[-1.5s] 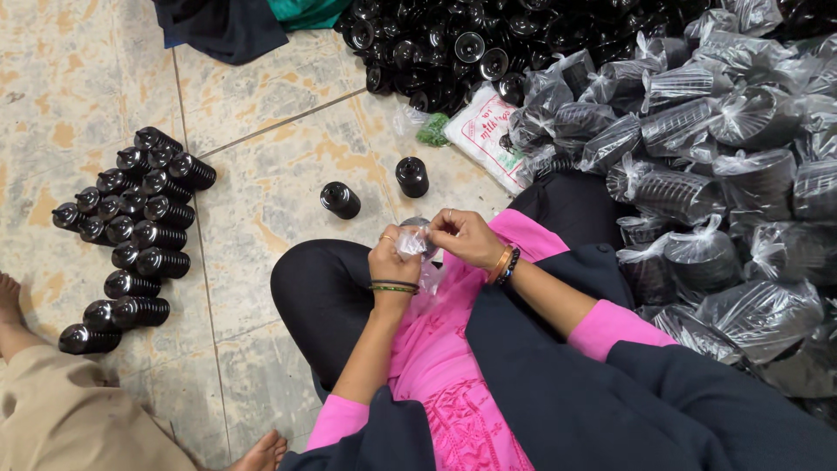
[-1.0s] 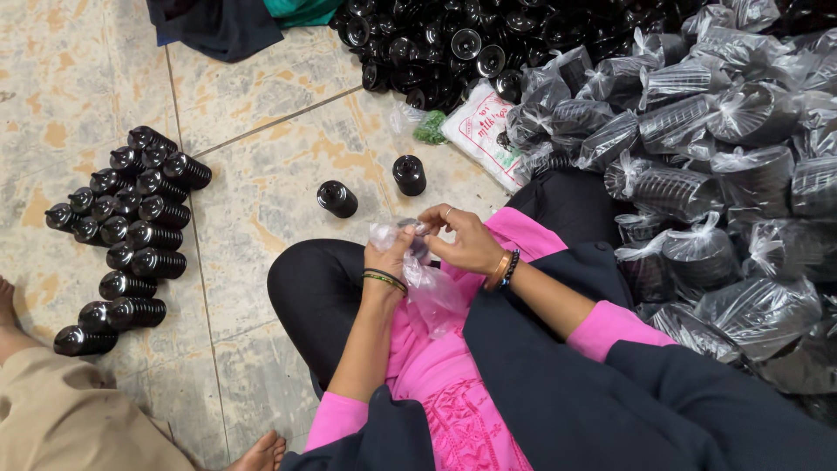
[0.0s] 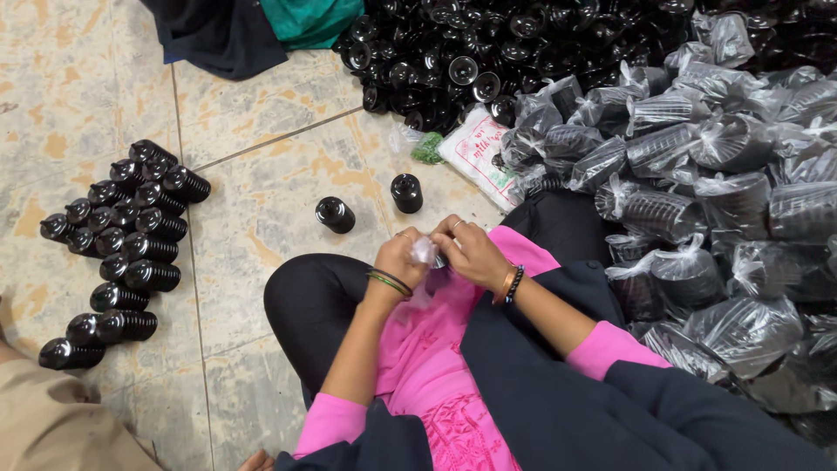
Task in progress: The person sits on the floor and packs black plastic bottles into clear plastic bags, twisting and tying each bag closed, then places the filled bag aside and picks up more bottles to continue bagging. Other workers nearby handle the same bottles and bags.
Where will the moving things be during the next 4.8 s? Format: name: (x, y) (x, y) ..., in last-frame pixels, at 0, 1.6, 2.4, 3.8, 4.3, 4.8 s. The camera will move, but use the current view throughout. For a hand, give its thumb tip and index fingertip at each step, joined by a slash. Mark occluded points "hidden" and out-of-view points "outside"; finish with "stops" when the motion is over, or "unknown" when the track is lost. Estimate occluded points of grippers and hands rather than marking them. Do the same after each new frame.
black ribbed bottle in a clear bag: (433, 254) (426, 246) (810, 64) hidden hidden hidden
black ribbed bottle: (407, 192) (407, 192) (407, 192) (407, 192) (407, 192) (430, 212)
clear plastic bags: (421, 266) (415, 278) (400, 262) (413, 265) (431, 333) (431, 258)
left hand: (431, 249)/(425, 246) (414, 244)/(408, 244) (394, 232)/(402, 233) (398, 230)/(404, 242) (412, 297)/(408, 316) (420, 224)/(417, 224)
right hand: (438, 235)/(440, 232) (435, 242)/(436, 239) (732, 70)/(752, 45) (419, 224)/(419, 229) (466, 275)/(464, 281) (444, 201)/(453, 211)

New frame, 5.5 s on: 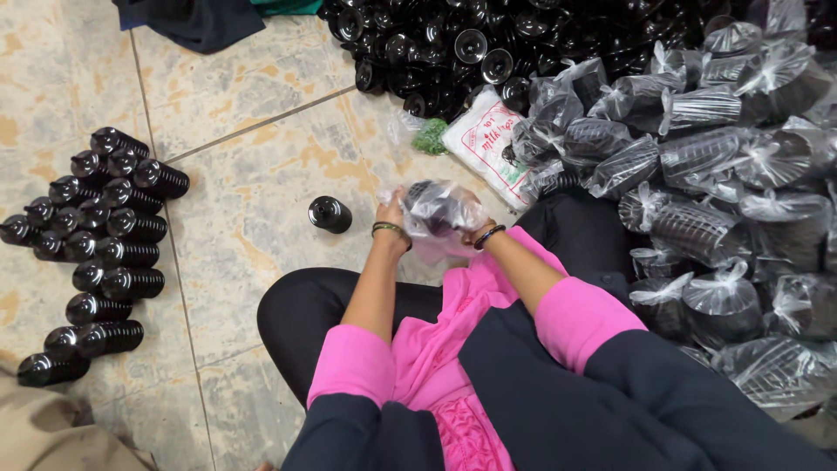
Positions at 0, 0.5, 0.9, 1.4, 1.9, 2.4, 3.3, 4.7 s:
black ribbed bottle: (433, 207) (416, 221) (464, 299) (455, 335) (456, 313) (474, 343) (448, 295) (450, 315)
clear plastic bags: (429, 233) (401, 252) (413, 292) (412, 286) (409, 285) (402, 272) (422, 280) (416, 264)
left hand: (404, 180)/(411, 182) (395, 213)/(396, 219) (421, 241)/(419, 243) (422, 249)/(410, 254) (411, 238)/(406, 245) (421, 260)/(417, 254) (413, 238)/(408, 240) (426, 242)/(417, 243)
right hand: (432, 197)/(433, 193) (448, 219)/(455, 216) (433, 232)/(437, 228) (427, 263)/(420, 247) (431, 262)/(434, 257) (431, 251)/(435, 252) (435, 243)/(434, 241) (438, 252)/(443, 246)

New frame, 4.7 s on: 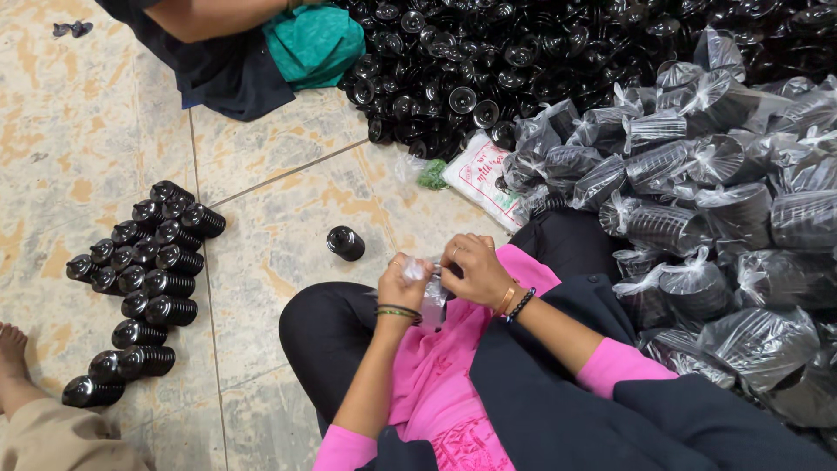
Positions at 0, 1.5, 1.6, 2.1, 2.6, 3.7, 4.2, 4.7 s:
black ribbed bottle: (438, 285) (452, 279) (443, 258) (439, 250) (484, 202) (736, 122) hidden hidden
black ribbed bottle: (345, 243) (345, 243) (345, 243) (345, 243) (345, 243) (388, 237) hidden hidden
clear plastic bags: (424, 288) (442, 288) (439, 285) (444, 291) (409, 296) (369, 267) (423, 257) (435, 264)
left hand: (432, 267)/(424, 268) (435, 275)/(436, 263) (439, 265)/(435, 258) (436, 249)/(434, 247) (402, 249)/(408, 259) (400, 257)/(384, 222) (413, 227)/(416, 221) (422, 236)/(419, 239)
right hand: (442, 273)/(447, 268) (453, 264)/(455, 260) (452, 260)/(453, 254) (452, 245)/(454, 243) (520, 176)/(514, 180) (684, 131)/(717, 100) (419, 247)/(419, 239) (448, 236)/(443, 236)

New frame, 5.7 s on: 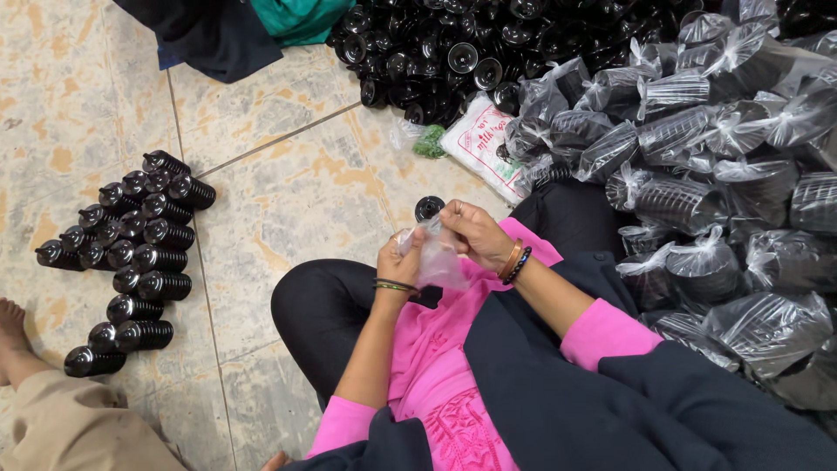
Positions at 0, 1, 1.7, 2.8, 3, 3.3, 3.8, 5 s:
black ribbed bottle: (430, 211) (432, 225) (432, 225) (451, 280) (448, 280) (461, 297) (449, 297) (449, 284)
clear plastic bags: (435, 258) (429, 251) (430, 255) (426, 300) (431, 300) (434, 290) (433, 303) (435, 288)
left hand: (418, 232)/(424, 246) (418, 234)/(416, 234) (403, 199)/(414, 201) (443, 269)/(435, 266) (441, 266)/(430, 268) (443, 266)/(434, 271) (444, 278)/(438, 277) (432, 281)/(434, 271)
right hand: (445, 216)/(446, 225) (438, 201)/(449, 210) (421, 193)/(420, 197) (444, 250)/(444, 248) (447, 285)/(439, 257) (449, 276)/(450, 269) (448, 283)/(437, 267) (452, 270)/(455, 271)

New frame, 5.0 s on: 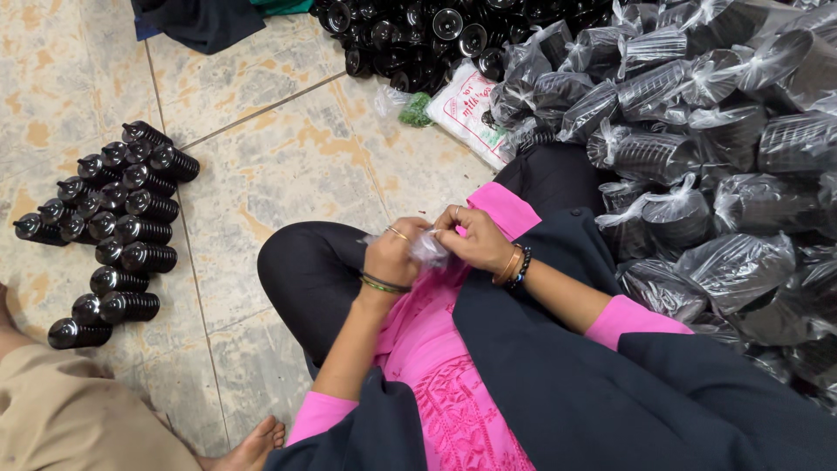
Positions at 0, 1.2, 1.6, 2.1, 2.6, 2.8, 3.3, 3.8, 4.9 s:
black ribbed bottle: (435, 249) (431, 221) (453, 258) (443, 255) (442, 254) (441, 262) (441, 242) (438, 239) (522, 202)
clear plastic bags: (421, 251) (419, 268) (420, 273) (425, 272) (426, 273) (417, 276) (430, 276) (425, 265) (406, 267)
left hand: (418, 246)/(420, 235) (410, 225)/(400, 229) (443, 243)/(439, 238) (440, 236)/(432, 233) (432, 239)/(425, 238) (431, 241)/(426, 239) (434, 236)/(429, 236) (433, 230)/(428, 226) (392, 218)/(403, 225)
right hand: (438, 234)/(441, 236) (450, 219)/(457, 215) (447, 231)/(449, 225) (447, 237)/(446, 231) (443, 243)/(446, 235) (441, 250)/(437, 243) (444, 239)/(443, 230) (447, 234)/(447, 229) (549, 175)/(536, 171)

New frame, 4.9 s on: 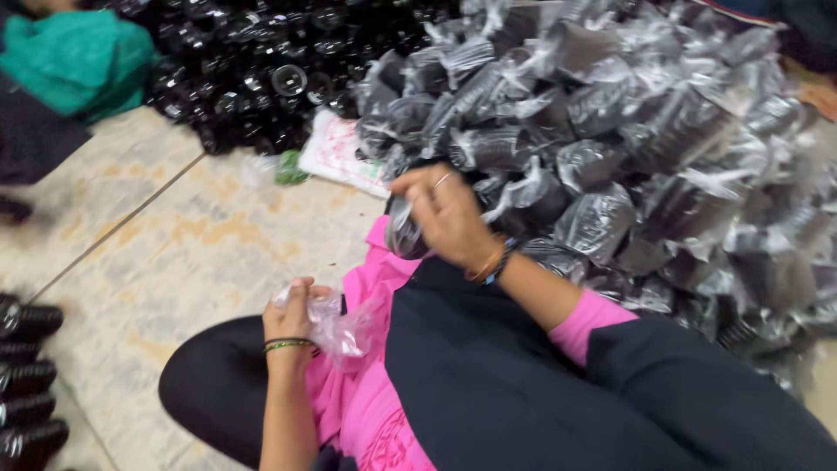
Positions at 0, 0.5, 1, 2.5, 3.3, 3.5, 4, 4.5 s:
clear plastic bags: (333, 324) (330, 308) (319, 315) (179, 344) (203, 296) (215, 283) (231, 377) (279, 294)
black ribbed bottle: hidden hidden hidden (177, 305) (211, 268) stops
black ribbed bottle: hidden hidden hidden (150, 364) (210, 276) (210, 278) (222, 346) (294, 286)
black ribbed bottle: hidden hidden hidden hidden (251, 312) (251, 312) (255, 327) (307, 255)
left hand: (299, 282)/(315, 284) (311, 271)/(324, 273) (285, 267)/(296, 276) (221, 309)/(187, 312) (240, 297)/(187, 259) (237, 291)/(187, 266) (215, 343)/(217, 347) (304, 309)/(285, 269)

